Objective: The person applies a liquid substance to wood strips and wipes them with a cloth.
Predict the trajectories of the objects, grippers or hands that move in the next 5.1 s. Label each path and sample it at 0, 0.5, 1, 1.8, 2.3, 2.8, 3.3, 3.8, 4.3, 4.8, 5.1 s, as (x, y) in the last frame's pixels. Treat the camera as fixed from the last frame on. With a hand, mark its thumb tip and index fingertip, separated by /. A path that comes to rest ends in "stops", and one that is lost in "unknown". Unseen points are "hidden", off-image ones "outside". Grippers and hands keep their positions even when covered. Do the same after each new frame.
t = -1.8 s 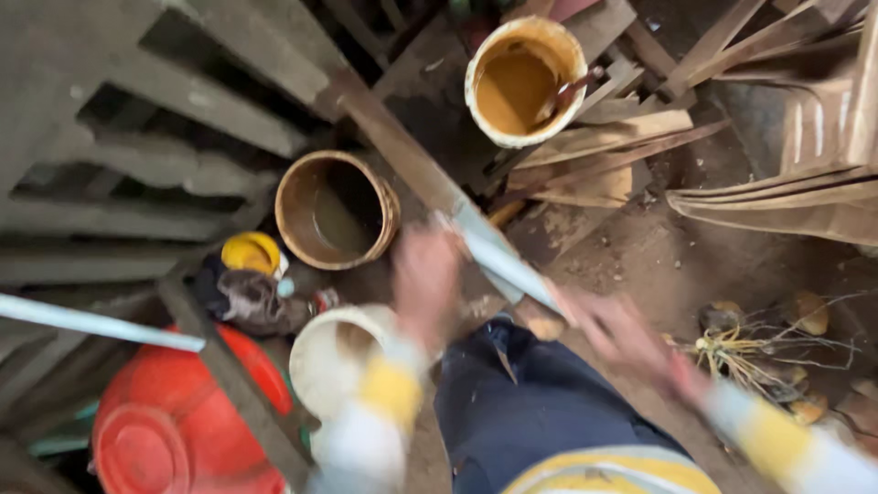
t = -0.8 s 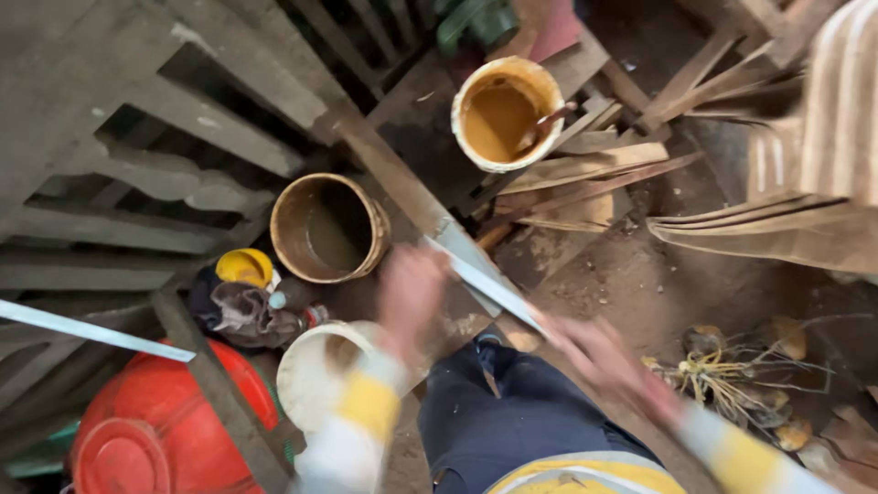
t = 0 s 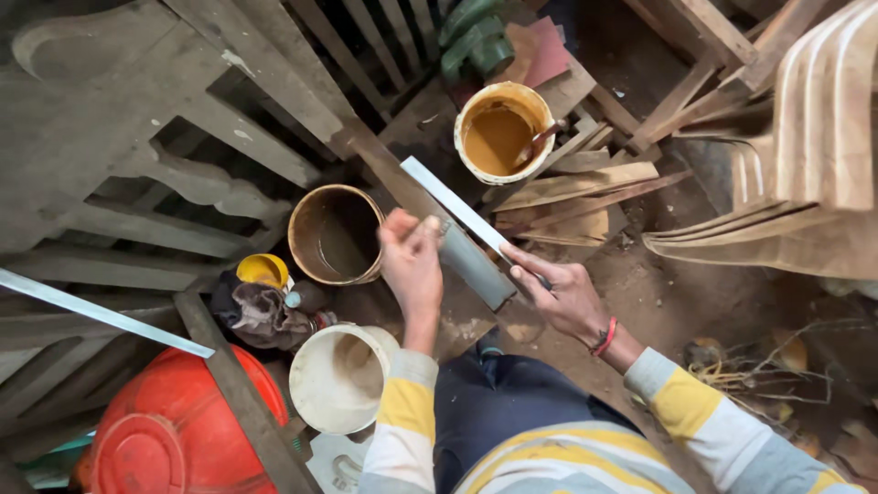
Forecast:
long flat steel blade: (473, 222) (477, 248) (470, 246) (483, 256) (480, 259) (472, 245) (473, 245) (476, 251) (481, 252) (482, 243) (483, 239)
left hand: (433, 220)/(411, 210) (443, 229)/(452, 222) (443, 231)/(455, 203) (415, 206)/(424, 199) (413, 205)/(425, 200) (423, 208)/(421, 208) (420, 207)/(414, 208) (403, 198)/(401, 198) (399, 193)/(400, 190) (421, 201)/(420, 199) (435, 203)/(432, 202)
right hand: (512, 271)/(504, 241) (531, 280)/(510, 284) (529, 286)/(519, 294) (541, 279)/(509, 304) (533, 283)/(507, 308) (526, 294)/(519, 280) (527, 294)/(521, 278) (532, 297)/(526, 283) (536, 296)/(531, 283) (535, 291)/(530, 278) (535, 290)/(531, 275)

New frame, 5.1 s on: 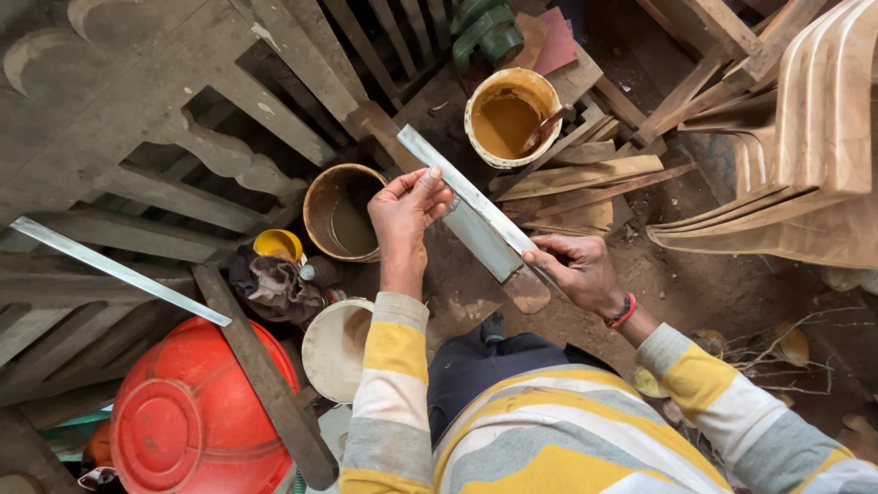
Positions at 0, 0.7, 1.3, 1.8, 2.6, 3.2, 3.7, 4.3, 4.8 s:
long flat steel blade: (480, 206) (484, 185) (491, 191) (504, 223) (518, 228) (522, 234) (510, 227) (560, 281) (531, 263)
left hand: (435, 170)/(433, 172) (477, 180)/(471, 178) (487, 203)/(495, 193) (378, 196)/(376, 207) (442, 181)/(447, 185) (468, 200)/(474, 190) (470, 193)/(473, 186) (513, 239)/(523, 236) (485, 219)/(481, 220)
right hand: (529, 255)/(526, 243) (524, 238)/(520, 226) (540, 208)/(522, 222) (546, 264)/(537, 256) (559, 270)/(554, 260) (554, 263)/(547, 239) (542, 258)/(521, 223) (608, 325)/(574, 277) (584, 305)/(550, 259)

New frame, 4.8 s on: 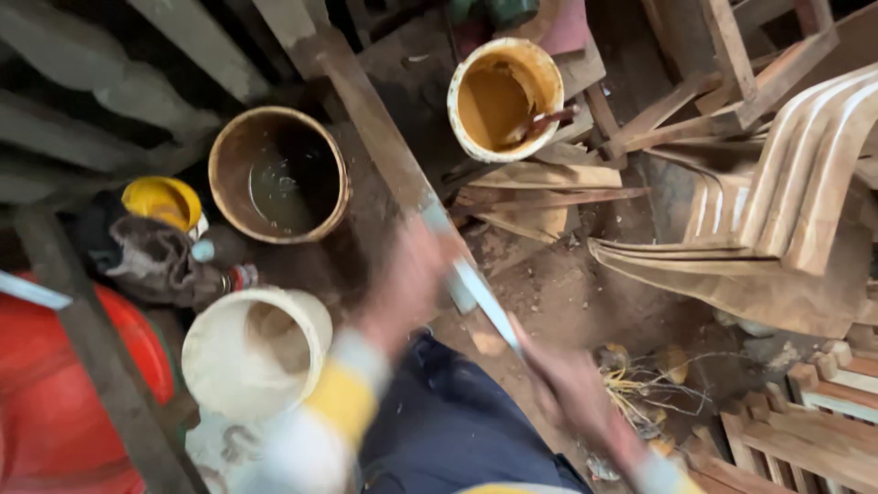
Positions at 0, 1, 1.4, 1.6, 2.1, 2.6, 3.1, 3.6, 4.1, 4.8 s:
long flat steel blade: (490, 305) (423, 221) (468, 310) (415, 222) (434, 253) (484, 325) (487, 359) (454, 283) (414, 224) (405, 233)
left hand: (447, 240)/(441, 238) (384, 170)/(394, 166) (428, 244)/(437, 245) (380, 165)/(386, 157) (367, 184)/(382, 182) (434, 275)/(447, 273) (437, 286)/(435, 300) (393, 202)/(415, 217) (373, 159)/(382, 155) (365, 170)/(372, 172)
right hand: (536, 360)/(513, 308) (457, 276)/(442, 230) (504, 371)/(490, 317) (446, 269)/(428, 226) (471, 308)/(450, 257) (519, 379)/(505, 332) (515, 399)/(496, 353) (485, 329)/(472, 282) (444, 270)/(424, 224) (440, 279)/(424, 236)

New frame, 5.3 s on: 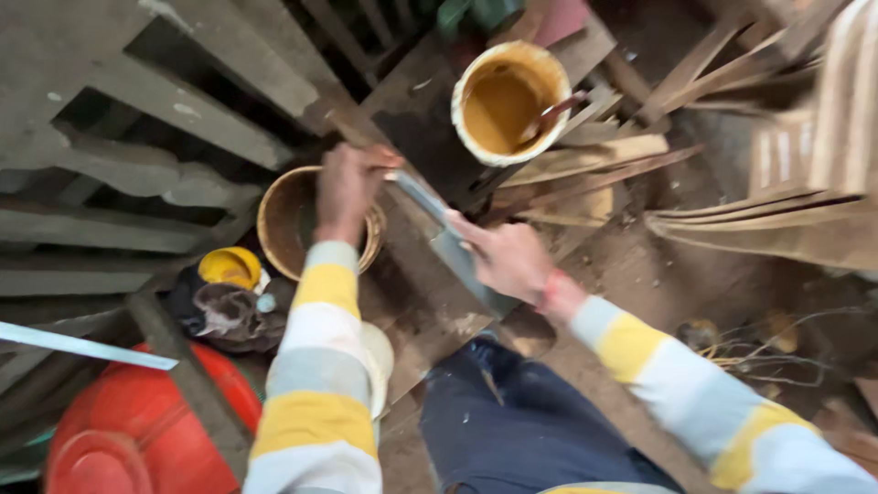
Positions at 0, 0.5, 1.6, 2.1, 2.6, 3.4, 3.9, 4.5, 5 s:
long flat steel blade: (442, 215) (518, 289) (565, 351) (508, 270) (449, 220) (522, 290) (469, 212) (462, 212) (517, 263)
left hand: (394, 170)/(405, 163) (454, 235)/(463, 233) (496, 288)/(507, 287) (440, 206)/(454, 211) (390, 167)/(406, 163) (453, 229)/(459, 227) (417, 155)/(428, 157) (405, 154)/(421, 151) (448, 219)/(464, 207)
right hand: (484, 256)/(458, 217) (566, 342)/(539, 297) (602, 386)/(570, 337) (553, 307)/(521, 262) (485, 252)/(459, 216) (562, 325)/(530, 281) (505, 249)/(481, 214) (499, 244)/(473, 206) (564, 309)/(530, 261)

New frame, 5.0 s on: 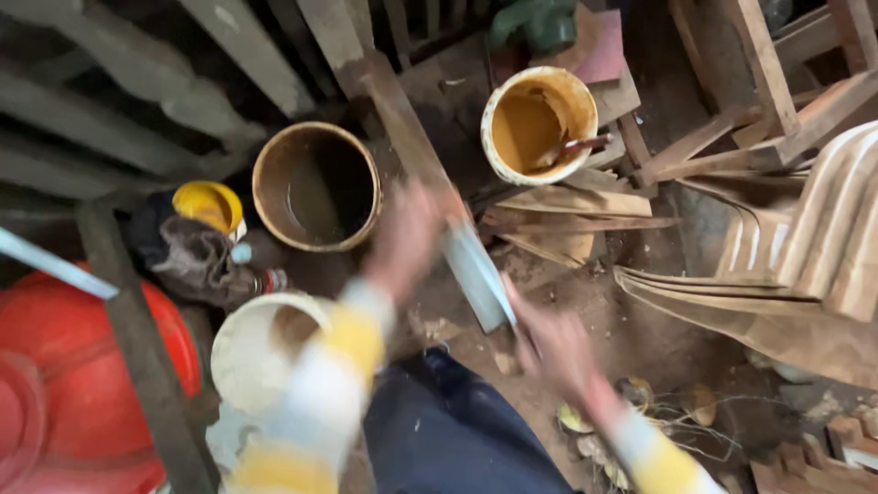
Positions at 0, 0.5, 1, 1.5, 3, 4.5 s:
long flat steel blade: (495, 285) (541, 395) (496, 296) (467, 213) (512, 312) (208, 171)
left hand: (442, 224)/(459, 218) (483, 314)/(507, 311) (454, 215)/(461, 218) (437, 148)/(447, 125) (431, 191)/(438, 182) (190, 156)/(188, 159)
right hand: (527, 341)/(509, 287) (568, 435)/(552, 383) (527, 343)/(509, 292) (494, 255)/(485, 217) (533, 368)/(537, 298) (335, 185)/(329, 183)

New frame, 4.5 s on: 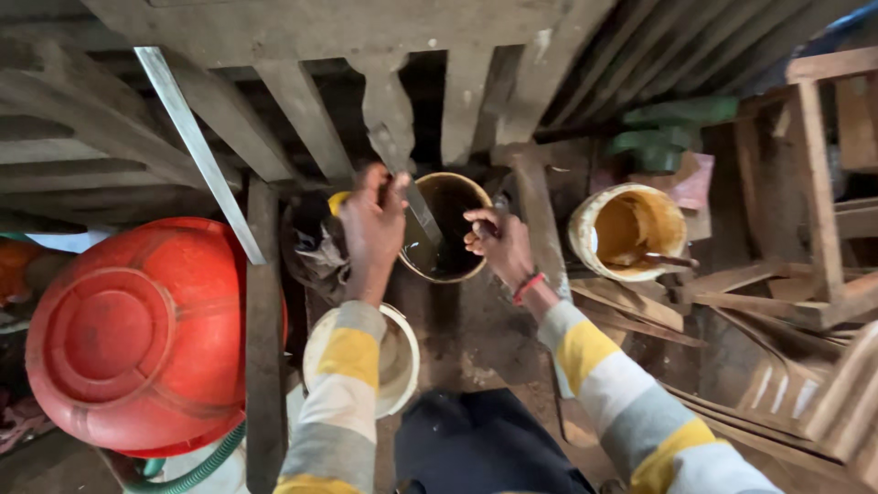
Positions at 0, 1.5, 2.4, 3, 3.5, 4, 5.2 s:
long flat steel blade: (412, 192) (448, 192) (450, 193) (449, 200) (459, 193) (503, 168) (633, 366)
left hand: (405, 177)/(398, 178) (436, 192)/(434, 181) (434, 194)/(436, 181) (444, 203)/(440, 197) (465, 215)/(459, 201) (477, 230)/(473, 213) (530, 232)/(541, 230)
right hand: (478, 226)/(470, 222) (469, 168)/(466, 186) (482, 176)/(471, 183) (451, 198)/(447, 186) (461, 181)/(470, 171) (538, 109)/(552, 104) (689, 401)/(634, 382)

